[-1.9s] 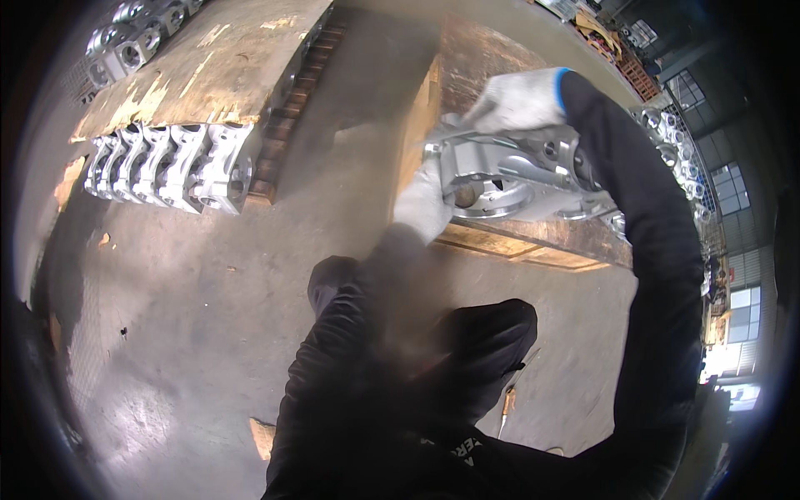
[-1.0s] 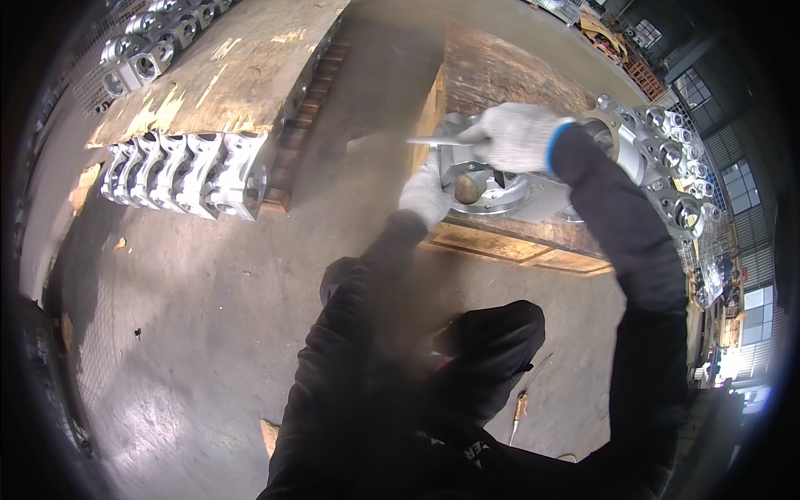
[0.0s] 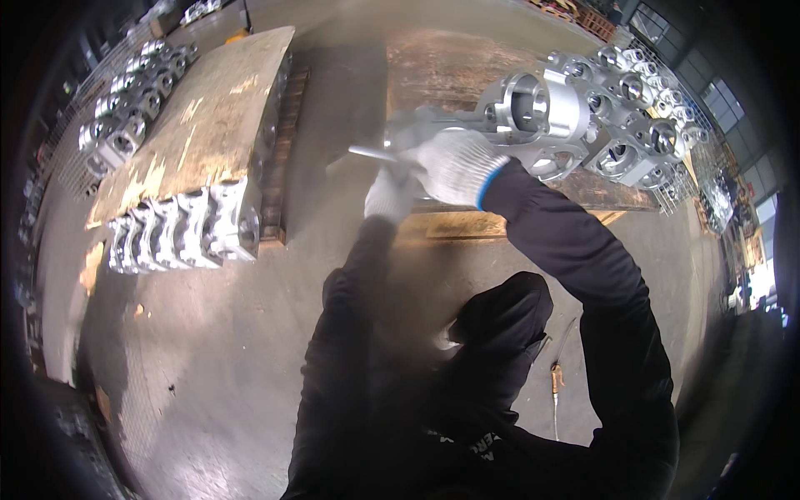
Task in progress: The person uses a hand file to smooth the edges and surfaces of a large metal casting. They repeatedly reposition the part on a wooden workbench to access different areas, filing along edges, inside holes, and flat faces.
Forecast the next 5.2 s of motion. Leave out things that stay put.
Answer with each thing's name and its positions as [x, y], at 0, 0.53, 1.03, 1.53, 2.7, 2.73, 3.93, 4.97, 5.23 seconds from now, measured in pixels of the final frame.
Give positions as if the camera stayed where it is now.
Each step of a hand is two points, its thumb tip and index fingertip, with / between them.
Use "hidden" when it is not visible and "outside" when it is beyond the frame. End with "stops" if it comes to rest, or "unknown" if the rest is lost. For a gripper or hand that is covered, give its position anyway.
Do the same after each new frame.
hand file with green-black handle: [400, 160] [526, 171] [532, 159] [537, 162] [512, 147] [508, 143] [469, 103] [419, 107] [406, 106]
left hand: [410, 179]/[402, 170] [498, 137]/[500, 165] [499, 129]/[507, 157] [499, 130]/[500, 153] [491, 130]/[514, 164] [487, 132]/[511, 166] [412, 194]/[383, 168] stops
right hand: [424, 171]/[415, 159] [550, 191]/[538, 179] [560, 173]/[545, 159] [554, 171]/[543, 166] [543, 186]/[533, 167] [536, 186]/[527, 168] [468, 97]/[475, 100] [415, 100]/[426, 108] [415, 108]/[421, 108]

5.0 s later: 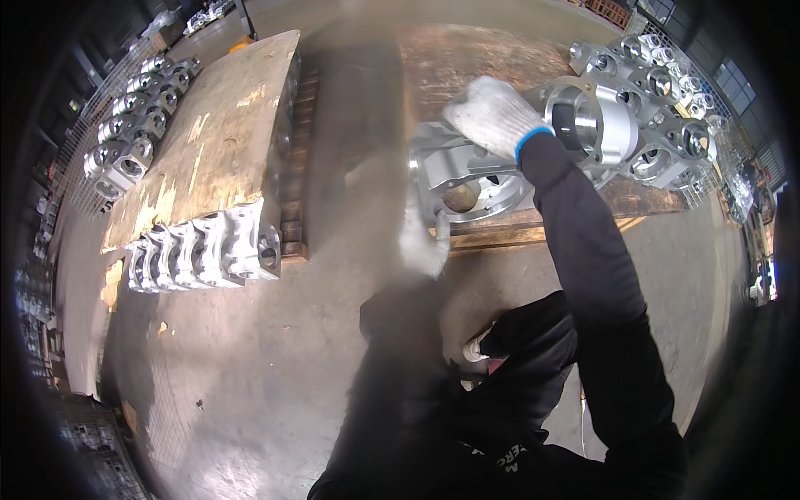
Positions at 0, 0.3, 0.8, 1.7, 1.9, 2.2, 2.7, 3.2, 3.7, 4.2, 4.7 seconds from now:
hand file with green-black handle: [448, 122] [433, 122] [456, 187] [483, 283] [480, 280] [482, 269] [508, 268] [513, 258] [520, 247] [503, 227] [515, 217]
left hand: [440, 214]/[408, 188] [440, 214]/[409, 184] [440, 213]/[415, 189] [462, 234]/[470, 246] [446, 222]/[448, 232] [447, 219]/[451, 233] [487, 218]/[490, 233] [493, 213]/[501, 233] [495, 199]/[505, 218] [461, 195]/[474, 211] [467, 191]/[481, 211]
right hand: [442, 116]/[455, 123] [444, 126]/[449, 123] [429, 130]/[430, 125] [506, 304]/[489, 291] [500, 285]/[482, 279] [500, 285]/[484, 277] [515, 301]/[512, 279] [523, 297]/[522, 270] [534, 277]/[536, 249] [521, 243]/[513, 222] [535, 224]/[528, 207]

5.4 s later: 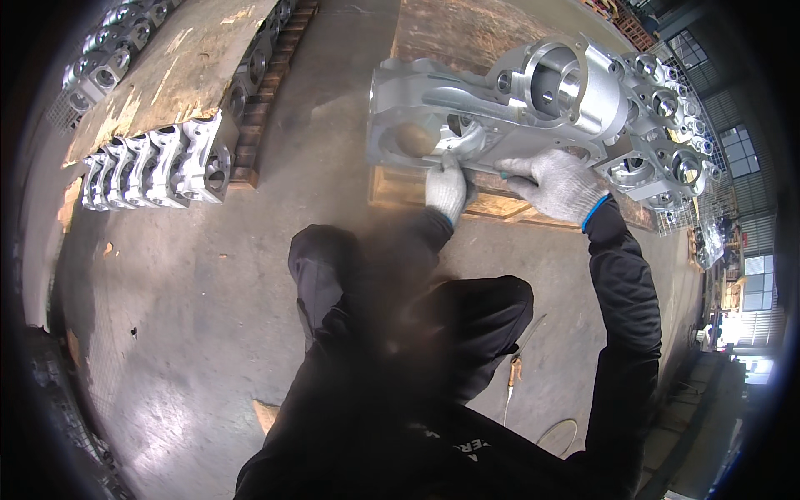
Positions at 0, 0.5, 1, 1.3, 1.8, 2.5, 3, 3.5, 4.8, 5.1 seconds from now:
large silver metal casting: [509, 115] [509, 115] [509, 115] [509, 115] [515, 133] [497, 121] [500, 107] [502, 107] [493, 102] [490, 99]
hand file with green-black handle: [492, 171] [482, 177] [468, 204] [460, 224] [451, 238] [399, 215] [402, 170] [401, 146] [414, 146] [415, 145]
left hand: [449, 152]/[460, 171] [458, 157]/[463, 176] [444, 167]/[430, 177] [583, 157]/[589, 138] [606, 155]/[590, 129] [578, 2]/outside outside outside outside outside
right hand: [508, 185]/[501, 166] [500, 197]/[490, 179] [479, 227]/[478, 206] [461, 245]/[474, 223] [446, 266]/[464, 242] [399, 250]/[399, 247] [393, 190]/[378, 196] [381, 155]/[367, 156] [420, 153]/[406, 170] [422, 153]/[411, 171]

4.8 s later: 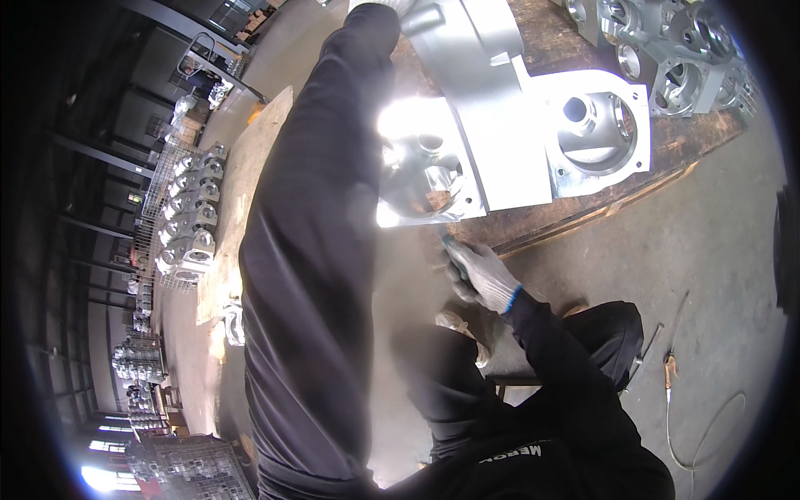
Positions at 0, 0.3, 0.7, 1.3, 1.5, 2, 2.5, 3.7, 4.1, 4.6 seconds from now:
large silver metal casting: [500, 125] [497, 122] [492, 118] [507, 141] [505, 141] [476, 143] [481, 132] [476, 134] [470, 127] [446, 164]
hand file with green-black handle: [444, 230] [443, 229] [464, 266] [716, 151] [694, 145] [652, 219] [657, 161] [648, 166] [589, 182] [608, 231]
left hand: outside outside outside/[383, 1] [418, 17]/[386, 33] [427, 21]/[389, 29] [366, 59]/[382, 58] [376, 66]/[390, 65] [360, 47]/[384, 55] [358, 28]/[355, 45] [286, 152]/[318, 153]
right hand: [450, 236]/[450, 254] [452, 234]/[454, 253] [477, 286]/[485, 304] [683, 159]/[676, 147] [666, 166]/[657, 159] [596, 231]/[609, 229] [611, 185]/[624, 180] [603, 189]/[615, 186] [560, 219]/[583, 212] [606, 281]/[615, 245]

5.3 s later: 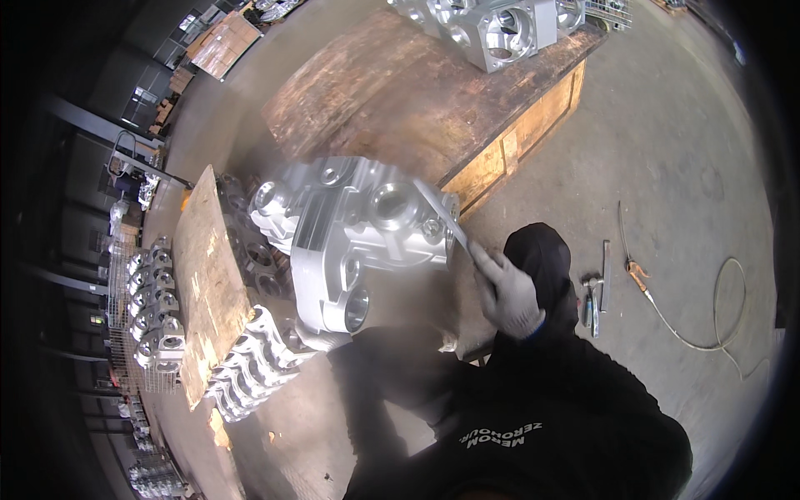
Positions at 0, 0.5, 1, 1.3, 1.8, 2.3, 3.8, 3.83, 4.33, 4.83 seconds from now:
large silver metal casting: [350, 235] [348, 239] [341, 241] [339, 244] [339, 249] [342, 254] [336, 253] [336, 252] [339, 248] [338, 245]
hand file with green-black handle: [455, 230] [451, 215] [452, 207] [454, 211] [467, 211] [483, 205] [472, 208] [478, 212] [481, 209] [471, 217]
left hand: [293, 318]/[299, 296] [297, 320]/[301, 304] [296, 313]/[302, 301] [297, 318]/[300, 306] [297, 323]/[297, 313] [309, 329]/[297, 324] [297, 330]/[293, 321] [296, 329]/[293, 320] [295, 321]/[296, 310] [297, 319]/[297, 306]
right hand: [477, 262]/[467, 228] [472, 260]/[463, 228] [478, 254]/[469, 221] [479, 243]/[467, 217] [497, 238]/[480, 211] [533, 226]/[510, 209] [519, 237]/[499, 216] [520, 239]/[500, 218] [512, 232]/[497, 220] [497, 245]/[482, 217]

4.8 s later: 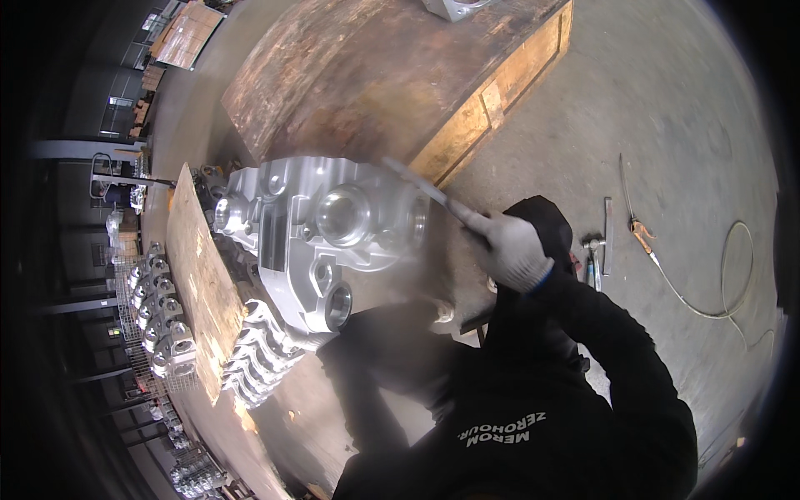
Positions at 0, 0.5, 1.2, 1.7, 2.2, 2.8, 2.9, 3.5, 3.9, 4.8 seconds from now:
large silver metal casting: [315, 231] [310, 228] [317, 226] [322, 222] [330, 206] [327, 205] [327, 206] [326, 208] [329, 207] [315, 214]
hand file with green-black handle: [442, 200] [432, 195] [445, 219] [445, 188] [448, 208] [443, 222] [444, 222] [443, 155] [331, 207] [219, 173]
left hand: [284, 317]/[284, 301] [281, 312]/[282, 296] [283, 310]/[286, 293] [289, 317]/[293, 295] [296, 311]/[302, 292] [300, 305]/[305, 288] [299, 307]/[306, 291] [302, 307]/[309, 295] [302, 306]/[308, 288] [304, 309]/[314, 299]
right hand: [476, 230]/[455, 200] [450, 235]/[438, 199] [449, 234]/[445, 208] [461, 219]/[451, 191] [486, 240]/[461, 203] [501, 246]/[478, 214] [499, 241]/[471, 208] [507, 184]/[467, 147] [347, 210]/[352, 197] [218, 165]/[218, 158]

